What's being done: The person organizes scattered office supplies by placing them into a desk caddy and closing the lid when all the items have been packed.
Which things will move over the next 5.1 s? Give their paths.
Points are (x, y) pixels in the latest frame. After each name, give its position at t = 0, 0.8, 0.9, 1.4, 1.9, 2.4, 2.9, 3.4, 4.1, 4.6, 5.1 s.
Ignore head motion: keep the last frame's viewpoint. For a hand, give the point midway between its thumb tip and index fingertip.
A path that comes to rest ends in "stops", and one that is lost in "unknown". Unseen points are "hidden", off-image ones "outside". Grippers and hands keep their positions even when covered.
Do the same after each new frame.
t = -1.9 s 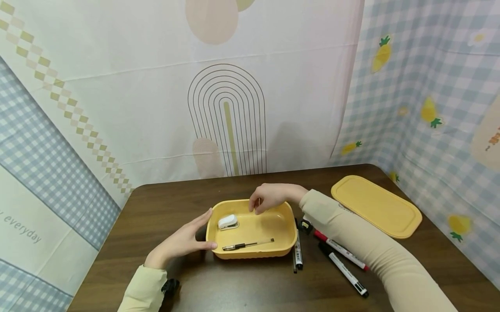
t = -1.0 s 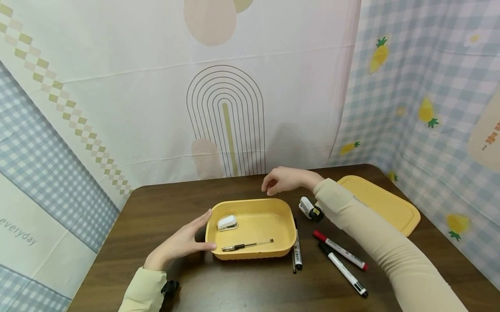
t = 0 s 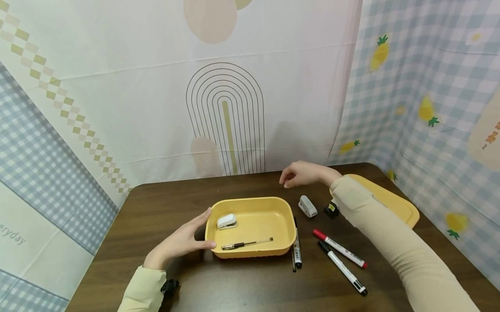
white marker with black cap: (297, 244) (297, 244) (297, 244) (297, 244) (297, 244) (297, 243) (301, 243) (307, 242) stops
right hand: (285, 186) (291, 204) (292, 207) (291, 215) (291, 222) (290, 224) (292, 225) (297, 224) (291, 226) stops

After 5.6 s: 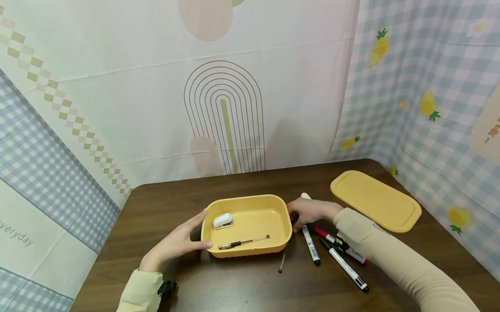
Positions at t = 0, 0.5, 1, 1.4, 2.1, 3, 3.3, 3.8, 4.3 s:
clear gel pen with black grip: (287, 244) (287, 245) (289, 243) (290, 242) (295, 237) (308, 220) (309, 209) (309, 190) (315, 174)
right hand: (291, 227) (295, 228) (296, 224) (300, 224) (309, 220) (325, 206) (329, 198) (333, 184) (341, 171)

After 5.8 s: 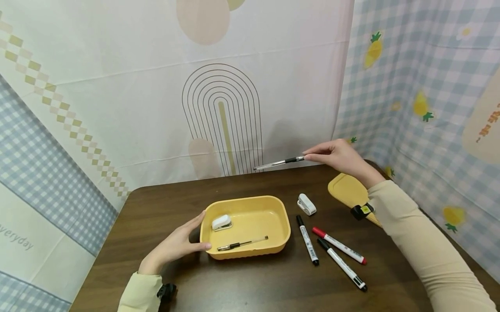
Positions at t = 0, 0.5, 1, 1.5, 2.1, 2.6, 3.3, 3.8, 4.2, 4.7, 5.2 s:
clear gel pen with black grip: (280, 163) (268, 171) (257, 182) (251, 190) (243, 203) (238, 209) (234, 217) (234, 220) (234, 226) (236, 230) (237, 233)
right hand: (307, 157) (294, 163) (281, 171) (272, 180) (263, 191) (258, 196) (251, 205) (249, 208) (249, 211) (253, 216) (257, 222)

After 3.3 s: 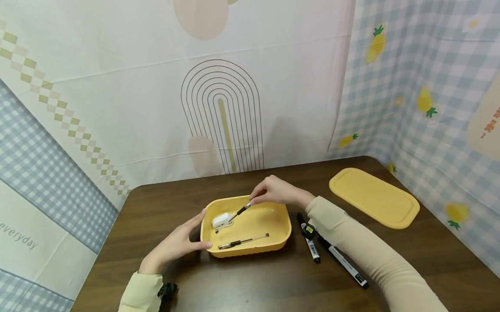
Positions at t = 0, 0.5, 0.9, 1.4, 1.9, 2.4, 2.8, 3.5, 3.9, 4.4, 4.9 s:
clear gel pen with black grip: (234, 216) (234, 219) (234, 224) (237, 229) (237, 232) stops
right hand: (251, 203) (249, 206) (250, 210) (254, 214) (257, 220) (257, 223) (257, 224) (257, 223) (257, 223) (256, 223) (253, 215)

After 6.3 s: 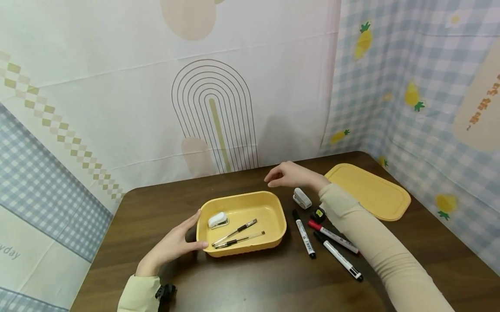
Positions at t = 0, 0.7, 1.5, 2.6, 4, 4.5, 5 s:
right hand: (268, 184) (287, 181) (297, 188) (298, 193) stops

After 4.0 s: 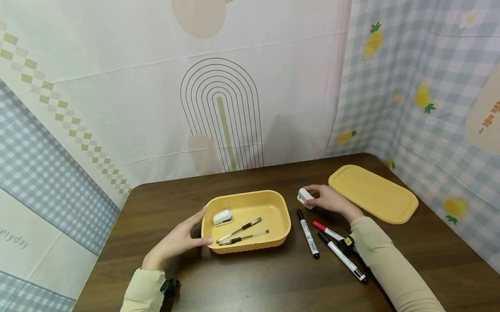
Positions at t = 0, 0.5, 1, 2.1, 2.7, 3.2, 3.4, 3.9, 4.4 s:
white mini stapler: (306, 198) (307, 198) (306, 198) (308, 189) (312, 178) (312, 170) (312, 168) (308, 165) (294, 161)
right hand: (305, 195) (306, 195) (306, 193) (308, 185) (312, 173) (312, 166) (312, 165) (308, 161) (293, 157)

